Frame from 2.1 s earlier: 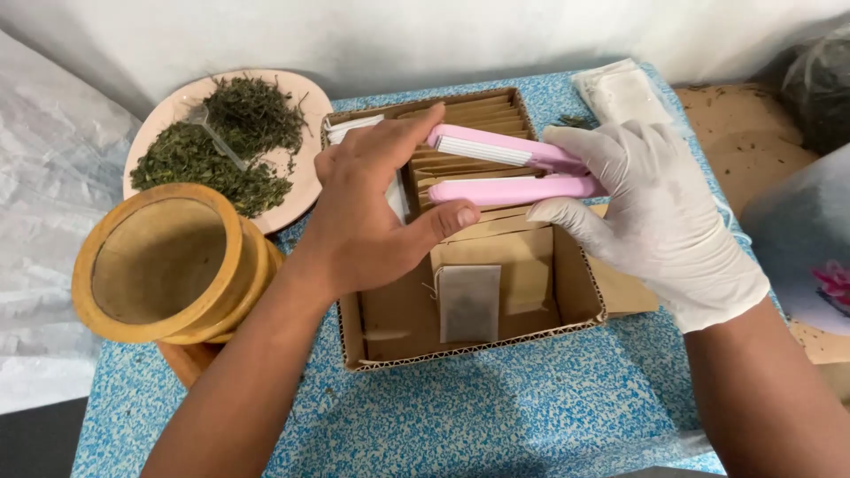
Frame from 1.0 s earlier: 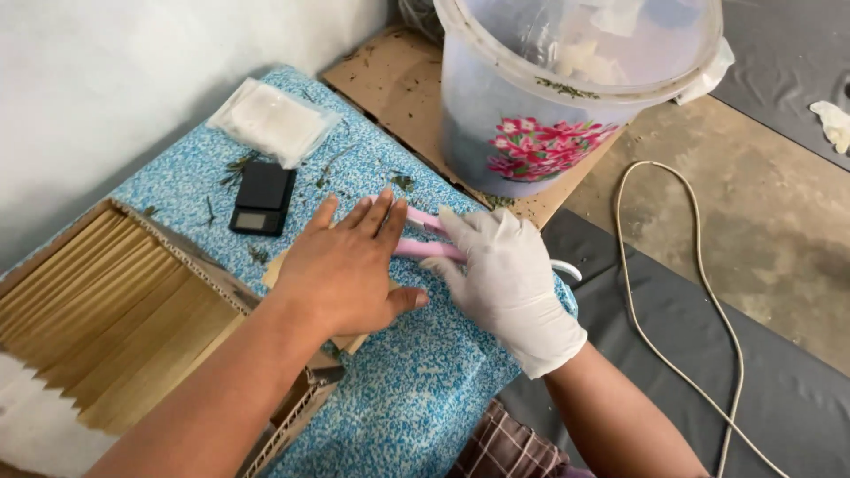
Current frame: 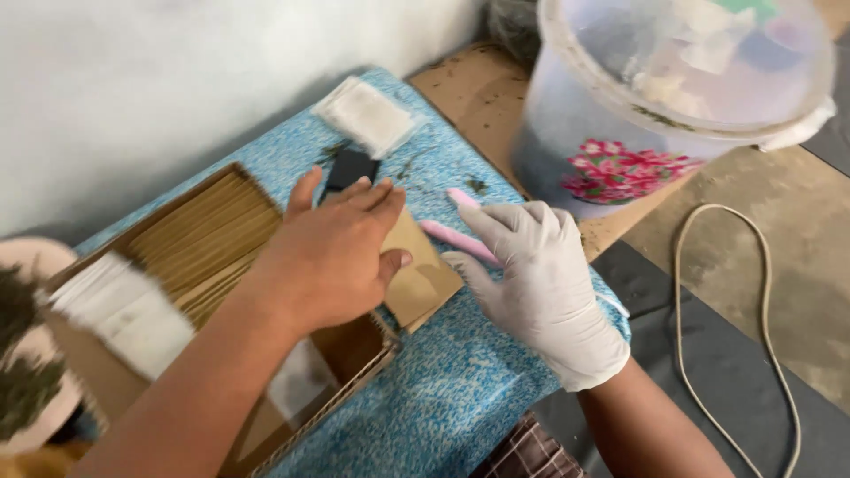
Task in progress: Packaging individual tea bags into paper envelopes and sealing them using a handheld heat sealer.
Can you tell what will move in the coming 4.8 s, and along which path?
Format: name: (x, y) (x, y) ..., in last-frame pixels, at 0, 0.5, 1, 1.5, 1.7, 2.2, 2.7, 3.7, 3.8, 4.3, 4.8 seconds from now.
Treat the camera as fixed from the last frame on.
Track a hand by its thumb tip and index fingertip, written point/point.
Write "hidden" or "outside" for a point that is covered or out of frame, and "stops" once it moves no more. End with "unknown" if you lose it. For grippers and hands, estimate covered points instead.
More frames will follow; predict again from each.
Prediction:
pink handheld heat sealer: (475, 242) (500, 246) stops
brown paper envelope: (414, 272) (414, 272) (414, 272) (411, 269) (410, 266) (403, 262) (373, 203) (167, 313) (177, 307) (121, 264) (63, 322)
left hand: (406, 253)/(400, 190) (247, 380)/(225, 376) (326, 314)/(306, 318) (407, 295)/(378, 232) (401, 278)/(383, 240) (374, 228)/(371, 232) (356, 208)/(330, 183) (236, 334)/(133, 257) (228, 339)/(140, 259) (240, 311)/(58, 255) (68, 308)/(3, 273)
right hand: (458, 256)/(457, 194) (293, 333)/(247, 323) (349, 274)/(322, 268) (409, 268)/(423, 233) (411, 290)/(398, 221) (417, 264)/(396, 207) (402, 218)/(398, 176) (205, 272)/(165, 223) (210, 267)/(173, 223) (214, 244)/(192, 205) (197, 330)/(149, 282)

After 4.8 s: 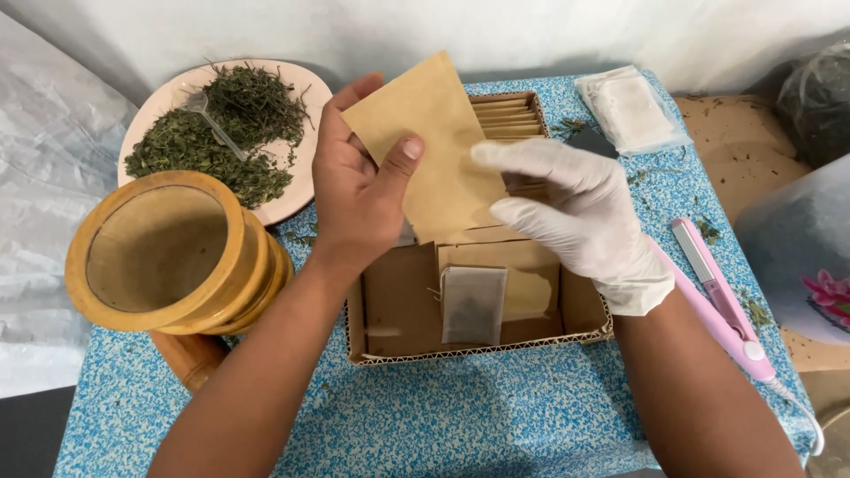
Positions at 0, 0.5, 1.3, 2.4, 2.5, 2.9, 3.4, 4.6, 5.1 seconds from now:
brown paper envelope: (428, 146) (474, 214) (462, 175) (468, 189) (463, 185) (455, 186) (458, 178) (452, 176) (451, 179)
left hand: (414, 138)/(377, 85) (480, 207)/(443, 106) (453, 234)/(484, 126) (498, 261)/(488, 126) (485, 237)/(475, 128) (484, 241)/(463, 129) (482, 221)/(468, 123) (478, 218)/(487, 155) (477, 220)/(473, 154)
right hand: (494, 214)/(483, 153) (494, 179)/(498, 127) (499, 173)/(488, 116) (524, 205)/(496, 192) (517, 203)/(490, 185) (486, 193)/(483, 183) (492, 186)/(510, 156) (499, 177)/(511, 109) (497, 177)/(504, 107)

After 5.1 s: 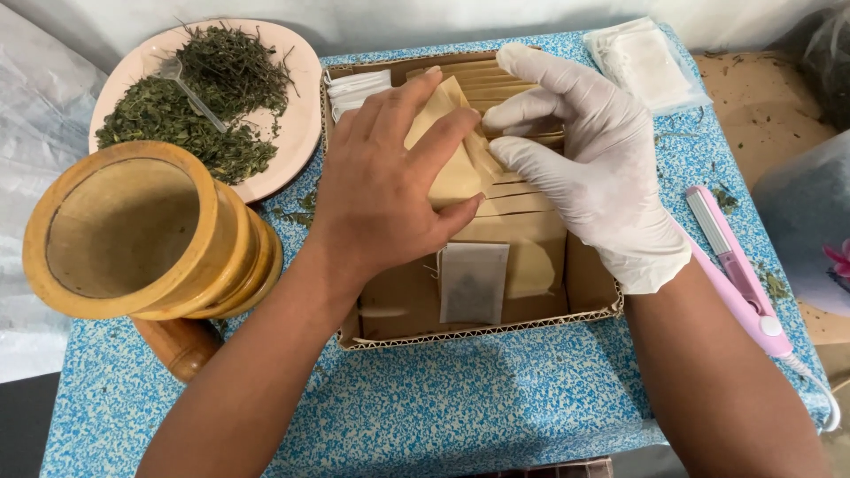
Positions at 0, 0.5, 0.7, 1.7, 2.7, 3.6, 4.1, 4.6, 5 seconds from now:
brown paper envelope: (444, 146) (455, 161) (452, 155) (440, 143) (441, 141) (444, 134) (436, 132) (435, 124) (439, 118)
left hand: (474, 193)/(469, 117) (483, 211)/(473, 88) (478, 208)/(443, 64) (474, 201)/(420, 66) (479, 203)/(419, 92) (463, 201)/(412, 94) (469, 190)/(407, 87) (450, 193)/(394, 80) (449, 187)/(399, 75)
right hand: (496, 142)/(504, 59) (484, 162)/(491, 72) (489, 156)/(494, 64) (471, 118)/(453, 40) (457, 165)/(450, 47) (443, 186)/(440, 36) (451, 186)/(438, 45) (457, 177)/(451, 51) (476, 161)/(456, 49)

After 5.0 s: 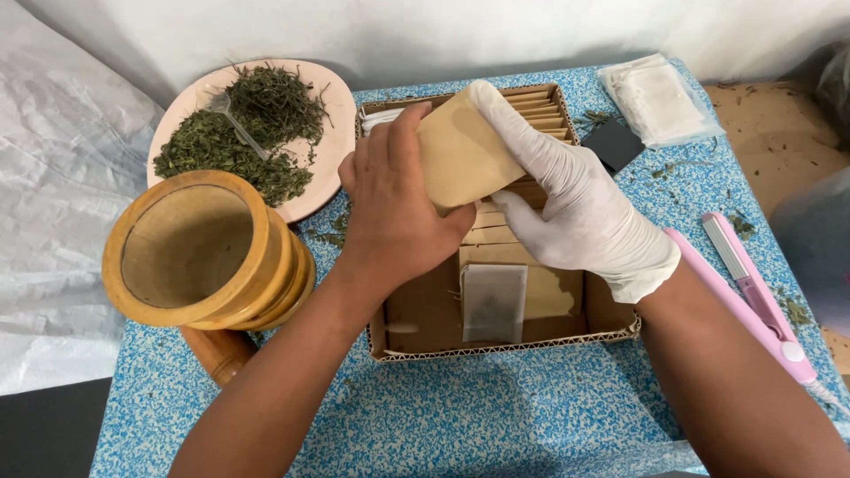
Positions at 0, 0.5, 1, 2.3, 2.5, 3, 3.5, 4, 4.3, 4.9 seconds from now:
brown paper envelope: (465, 150) (464, 150) (467, 155) (475, 172) (477, 170) (476, 164) (478, 159) (473, 162) (476, 163) (466, 165)
left hand: (472, 211)/(429, 113) (476, 209)/(430, 110) (485, 216)/(435, 117) (478, 231)/(453, 107) (479, 233)/(452, 106) (481, 223)/(444, 122) (480, 223)/(445, 118) (476, 226)/(447, 121) (478, 228)/(445, 128) (490, 243)/(445, 120)
right hand: (498, 188)/(483, 94) (503, 171)/(490, 92) (515, 178)/(500, 86) (539, 197)/(474, 115) (540, 190)/(482, 104) (546, 193)/(491, 100) (545, 187)/(494, 98) (540, 191)/(492, 97) (543, 194)/(498, 90) (535, 191)/(501, 84)

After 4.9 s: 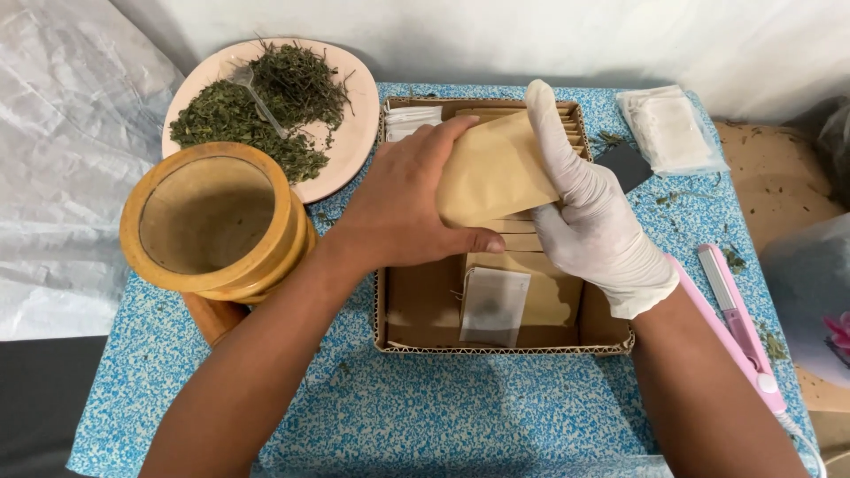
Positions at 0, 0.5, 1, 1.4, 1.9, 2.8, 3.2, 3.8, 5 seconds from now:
brown paper envelope: (491, 169) (487, 174) (484, 183) (477, 178) (479, 182) (459, 178) stops
left hand: (506, 247)/(475, 122) (506, 229)/(476, 131) (497, 246)/(477, 134) (497, 230)/(469, 136) (506, 236)/(475, 137) (495, 220)/(453, 138) (491, 229)/(443, 157) (496, 225)/(451, 145) (498, 231)/(461, 136)
right hand: (553, 203)/(538, 96) (547, 202)/(522, 106) (546, 212)/(510, 115) (543, 205)/(530, 92) (544, 202)/(515, 103) (502, 181)/(484, 106) (523, 190)/(492, 111) (513, 191)/(525, 83) (480, 181)/(485, 94)

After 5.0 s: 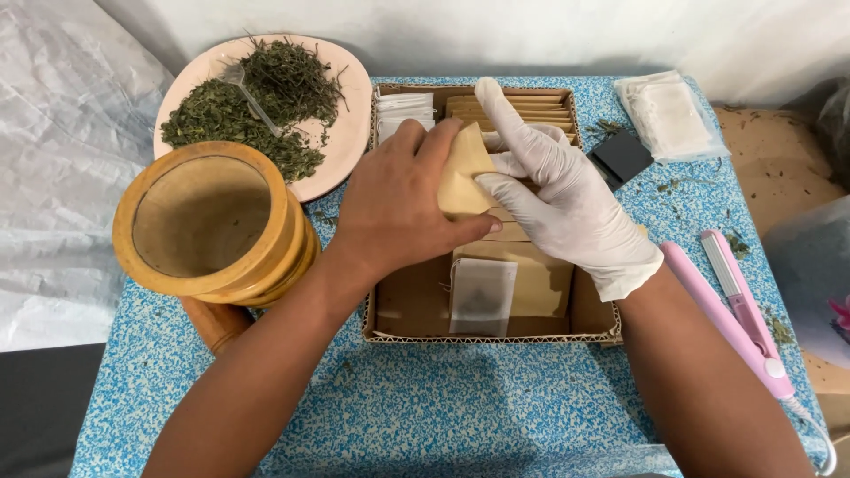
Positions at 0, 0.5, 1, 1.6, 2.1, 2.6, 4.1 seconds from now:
brown paper envelope: (462, 175) (462, 171) (459, 167) (460, 171) (451, 162) (448, 158) (450, 168)
filled white tea bag: (482, 297) (482, 297) (482, 297) (482, 297) (482, 297) (482, 297) (500, 89)
left hand: (499, 225)/(459, 129) (493, 218)/(452, 124) (492, 215)/(442, 131) (486, 222)/(445, 141) (482, 195)/(433, 130) (481, 191)/(429, 133) (488, 212)/(430, 123)
right hand: (480, 174)/(482, 84) (481, 178)/(481, 80) (485, 175)/(489, 85) (466, 197)/(476, 103) (518, 176)/(553, 54) (493, 285)/(492, 116) (516, 90)/(528, 45)

